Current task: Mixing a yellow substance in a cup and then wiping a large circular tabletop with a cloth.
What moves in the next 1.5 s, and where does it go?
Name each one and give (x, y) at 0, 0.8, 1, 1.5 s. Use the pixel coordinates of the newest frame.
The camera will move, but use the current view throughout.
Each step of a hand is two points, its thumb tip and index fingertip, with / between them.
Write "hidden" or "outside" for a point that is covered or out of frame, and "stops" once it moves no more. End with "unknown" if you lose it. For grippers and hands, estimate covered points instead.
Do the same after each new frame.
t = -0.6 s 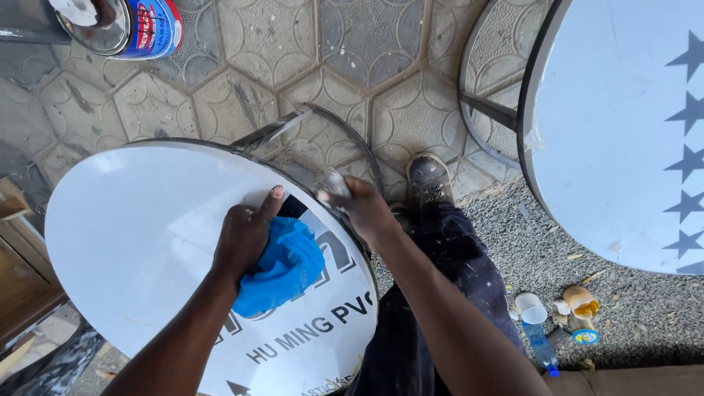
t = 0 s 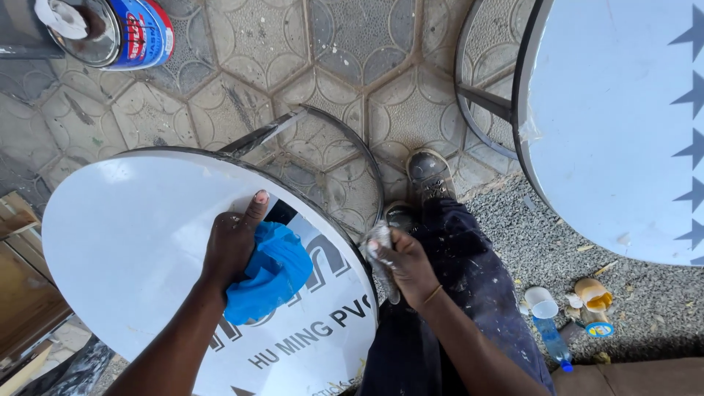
small grey metal scraper: (381, 244) (358, 210) (311, 165) (323, 163)
blue cloth: (272, 272) (272, 262) (272, 262) (269, 251)
left hand: (265, 184)/(254, 242) (265, 173)/(255, 235) (264, 171)/(255, 233) (263, 165)/(251, 228)
right hand: (370, 244)/(378, 247) (341, 214)/(349, 233) (295, 178)/(315, 191) (315, 181)/(320, 187)

